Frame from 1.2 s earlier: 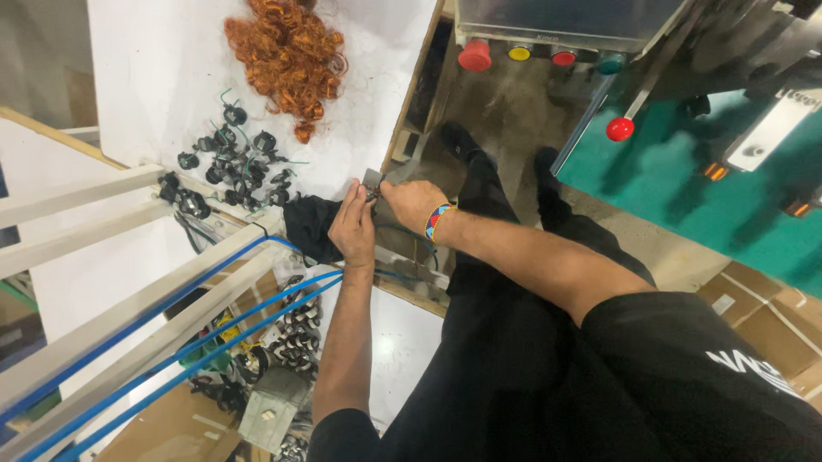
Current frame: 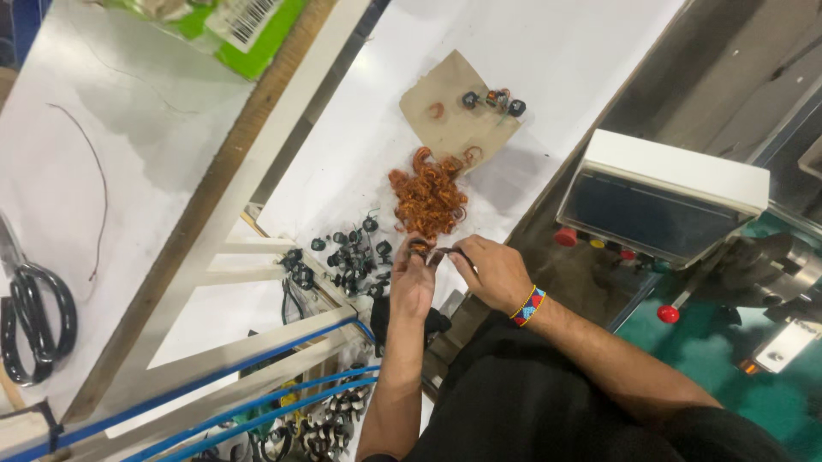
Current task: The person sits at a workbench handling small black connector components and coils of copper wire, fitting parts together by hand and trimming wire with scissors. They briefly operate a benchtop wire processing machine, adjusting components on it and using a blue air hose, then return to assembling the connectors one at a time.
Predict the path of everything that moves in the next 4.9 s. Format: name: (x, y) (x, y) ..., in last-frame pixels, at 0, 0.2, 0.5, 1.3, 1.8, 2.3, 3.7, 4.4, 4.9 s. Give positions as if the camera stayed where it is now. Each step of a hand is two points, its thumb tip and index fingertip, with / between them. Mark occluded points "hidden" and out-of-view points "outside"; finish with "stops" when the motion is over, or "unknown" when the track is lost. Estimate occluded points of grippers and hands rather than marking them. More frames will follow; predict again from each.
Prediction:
small black bobbin with copper winding: (419, 249) (423, 242) (420, 244) (423, 245) (381, 217) (407, 227) (420, 238) (415, 246) (423, 257)
small dark-handled wire cutter: (457, 257) (451, 247) (443, 246) (445, 245) (460, 231) (447, 224) (464, 264) (440, 238) (449, 262)
left hand: (416, 253)/(415, 231) (420, 250)/(420, 227) (413, 250)/(419, 229) (428, 249)/(430, 233) (397, 215)/(385, 203) (420, 237)/(405, 215) (438, 241)/(426, 218) (429, 257)/(415, 232) (416, 271)/(434, 249)
right hand: (453, 258)/(458, 252) (443, 248)/(451, 241) (436, 250)/(447, 250) (430, 251)/(446, 249) (436, 235)/(462, 240) (438, 229)/(441, 218) (450, 272)/(472, 265) (438, 246)/(438, 233) (438, 267)/(445, 259)

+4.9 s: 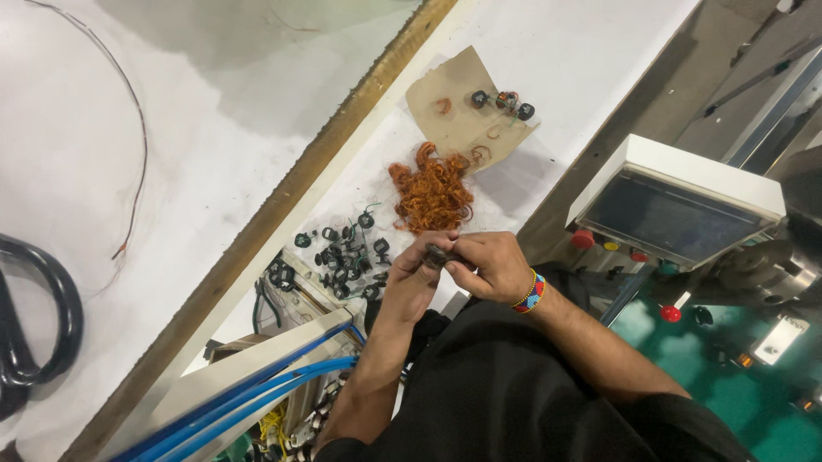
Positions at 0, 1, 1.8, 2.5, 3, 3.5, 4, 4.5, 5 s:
small black bobbin with copper winding: (434, 257) (424, 233) (444, 251) (415, 230) (432, 246) (429, 247) (431, 260) (430, 253) (439, 243)
small dark-handled wire cutter: (461, 262) (457, 237) (469, 259) (455, 236) (457, 248) (455, 259) (460, 267) (464, 249) (461, 252)
left hand: (428, 271)/(444, 248) (420, 245)/(423, 222) (446, 260)/(448, 239) (425, 243)/(413, 221) (437, 259)/(429, 233) (418, 261)/(434, 238) (416, 267)/(437, 249) (434, 269)/(429, 243) (438, 253)/(437, 230)
right hand: (450, 267)/(457, 260) (437, 257)/(456, 240) (455, 264)/(472, 276) (449, 240)/(449, 230) (452, 258)/(450, 238) (444, 265)/(454, 256) (445, 271)/(454, 274) (444, 260)/(448, 260) (458, 259)/(459, 243)

